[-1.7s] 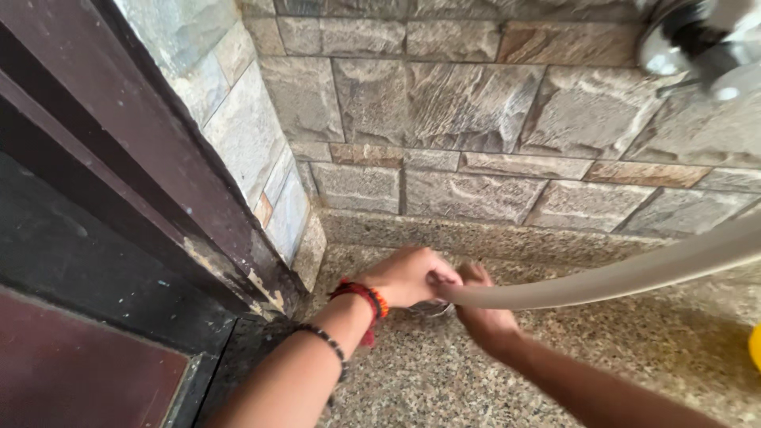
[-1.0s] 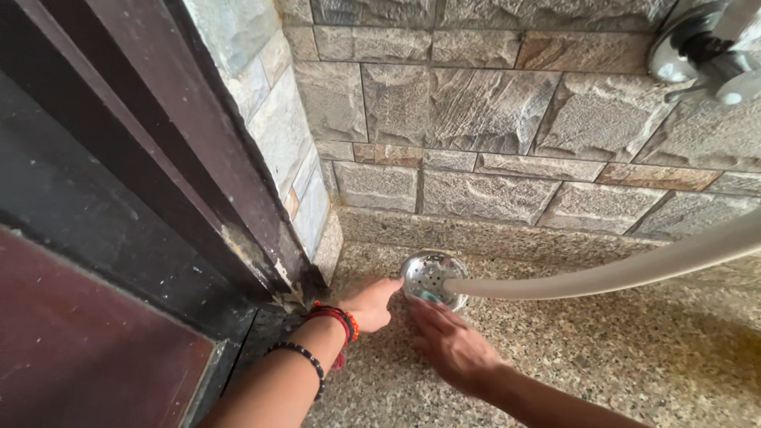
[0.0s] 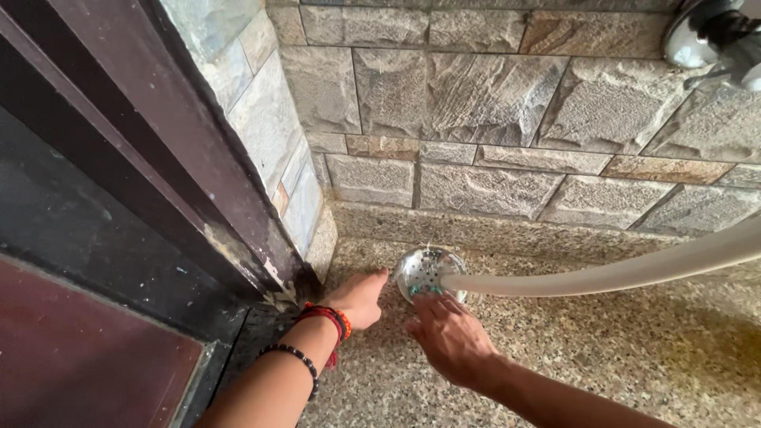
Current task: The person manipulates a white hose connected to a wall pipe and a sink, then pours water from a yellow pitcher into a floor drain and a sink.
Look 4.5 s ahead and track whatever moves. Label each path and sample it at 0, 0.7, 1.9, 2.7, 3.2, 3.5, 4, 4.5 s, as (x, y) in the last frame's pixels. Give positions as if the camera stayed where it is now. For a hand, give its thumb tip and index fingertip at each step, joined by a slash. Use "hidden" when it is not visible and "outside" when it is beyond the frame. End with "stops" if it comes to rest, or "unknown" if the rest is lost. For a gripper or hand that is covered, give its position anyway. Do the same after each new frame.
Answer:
small green scrub pad: (426, 291) (422, 276) (430, 262) (410, 277) hidden hidden hidden (404, 270)
left hand: (367, 304)/(383, 267) (371, 296)/(387, 269) (381, 307)/(383, 283) (375, 296)/(379, 289) (377, 300)/(380, 291) (373, 297)/(377, 294) (376, 297)/(381, 290) (378, 295)/(387, 284)
right hand: (413, 322)/(418, 301) (402, 315)/(418, 283) (452, 261)/(452, 252) (438, 286)/(430, 274) (443, 271)/(434, 257) (437, 270)/(431, 262) (445, 269)/(441, 257) (397, 307)/(404, 271)

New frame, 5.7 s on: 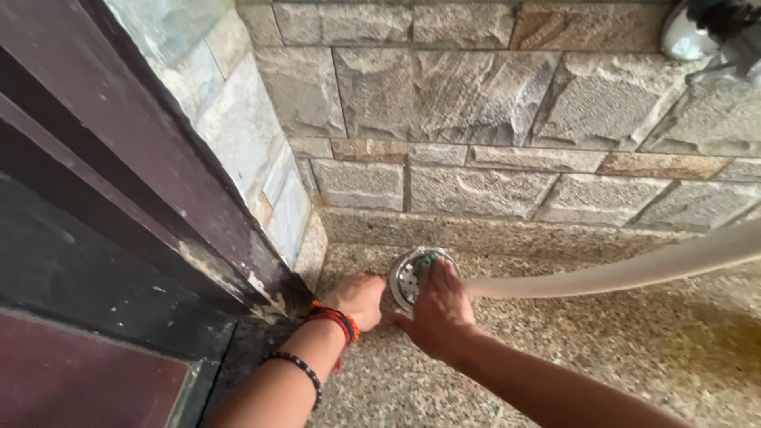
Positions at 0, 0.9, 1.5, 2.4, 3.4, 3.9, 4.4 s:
small green scrub pad: (424, 262) (408, 267) (400, 272) hidden hidden hidden hidden
right hand: (390, 317)/(431, 261) (388, 304)/(421, 254) (385, 306)/(403, 266) (436, 277)/(398, 251) (373, 318)/(403, 261) (380, 300)/(424, 250) (425, 327)/(409, 302)

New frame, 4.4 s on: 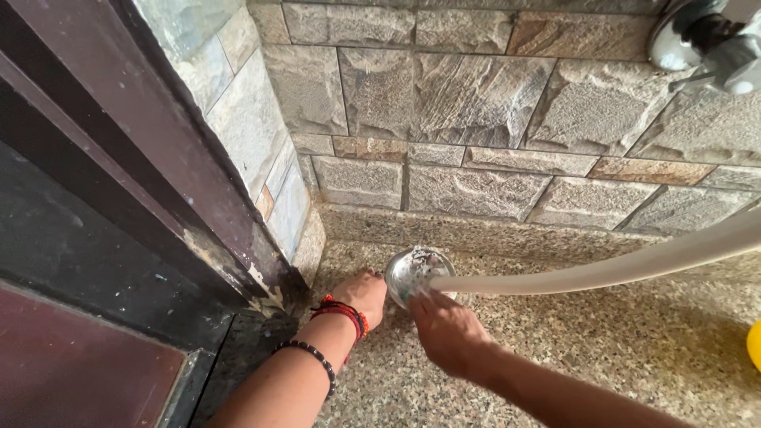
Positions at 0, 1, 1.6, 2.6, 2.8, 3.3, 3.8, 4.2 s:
right hand: (428, 319)/(413, 295) (427, 286)/(424, 294) (425, 359)/(409, 318) (482, 335)/(446, 306) (463, 327)/(427, 306) (443, 289)/(427, 270) (420, 276)/(423, 278) (424, 278)/(423, 274)

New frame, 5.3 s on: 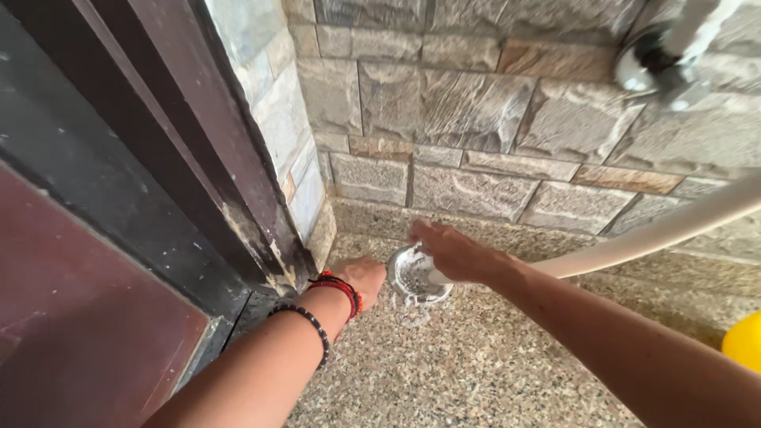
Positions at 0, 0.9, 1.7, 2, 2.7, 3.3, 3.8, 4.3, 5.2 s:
small green scrub pad: hidden hidden hidden hidden (555, 84) (694, 47) outside outside outside
yellow plastic pitcher: (743, 345) (743, 345) (743, 345) (743, 345) (743, 345) (743, 345) (743, 345) (743, 345) outside
left hand: (365, 289)/(367, 285) (362, 248)/(370, 243) (377, 218)/(385, 211) (368, 207)/(374, 214) (481, 87)/(504, 66) outside outside outside outside
right hand: (422, 250)/(417, 244) (458, 144)/(467, 146) (454, 105)/(460, 147) (441, 168)/(443, 189) (583, 90)/(547, 84) outside unknown

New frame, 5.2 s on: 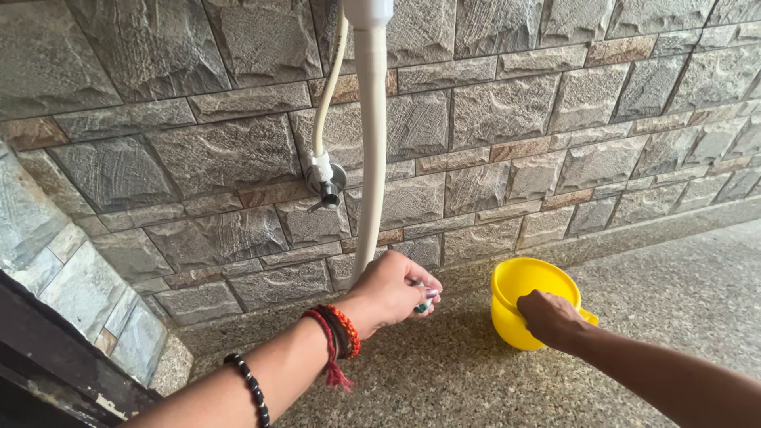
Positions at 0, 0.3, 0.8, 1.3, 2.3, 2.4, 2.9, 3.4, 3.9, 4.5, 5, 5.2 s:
small green scrub pad: (422, 306) (413, 315) (385, 332) (324, 358) (341, 376) (343, 378) (372, 408) hidden hidden hidden hidden hidden
yellow plastic pitcher: (533, 302) (528, 310) (466, 349) (393, 378) (378, 399) stops
left hand: (429, 291)/(438, 293) (423, 301)/(430, 305) (393, 316)/(401, 322) (330, 343)/(339, 348) (340, 361)/(348, 366) (341, 363)/(349, 367) (370, 374)/(374, 377) (368, 370)/(376, 372) (369, 358)/(372, 367) (343, 357)/(360, 383) (343, 355)/(358, 365) (330, 345)/(336, 345)
right hand: (527, 319)/(528, 319) (526, 324)/(526, 328) (468, 386)/(464, 375) outside/(397, 423) outside/(385, 423) (377, 416)/(382, 408) (378, 383)/(380, 387) (386, 420)/(385, 418) outside (350, 372)/(359, 375) (350, 355)/(341, 363) (343, 352)/(338, 353)

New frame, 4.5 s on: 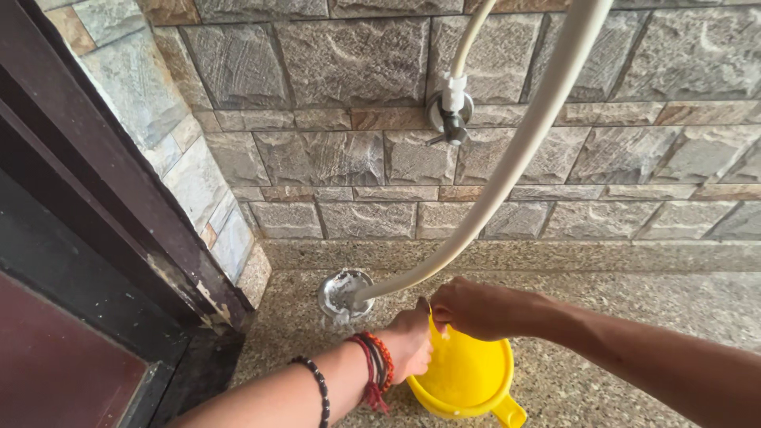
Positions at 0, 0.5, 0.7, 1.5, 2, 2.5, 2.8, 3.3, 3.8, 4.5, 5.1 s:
small green scrub pad: hidden hidden hidden hidden (236, 422) (214, 423) (214, 423) (214, 423) (214, 423) (214, 423) hidden
yellow plastic pitcher: (461, 366) (461, 366) (461, 366) (461, 366) (478, 365) (454, 379) (442, 392) (423, 283) (413, 272) (400, 292) (414, 303)
left hand: (421, 301)/(437, 334) (431, 301)/(450, 318) (425, 287)/(431, 289) (348, 320)/(341, 333) (234, 400)/(246, 388) (310, 331)/(319, 333) (355, 300)/(359, 310) (356, 237)/(357, 243) (370, 258)/(368, 260) (347, 228)/(350, 232) (368, 283)/(371, 264)
right hand: (438, 322)/(445, 328) (451, 306)/(435, 310) (446, 301)/(437, 299) (454, 327)/(454, 321) outside/(481, 421) (471, 399)/(455, 388) (425, 369)/(371, 332) (384, 250)/(340, 264) (354, 244)/(326, 259) (382, 281)/(377, 257) (399, 297)/(404, 281)

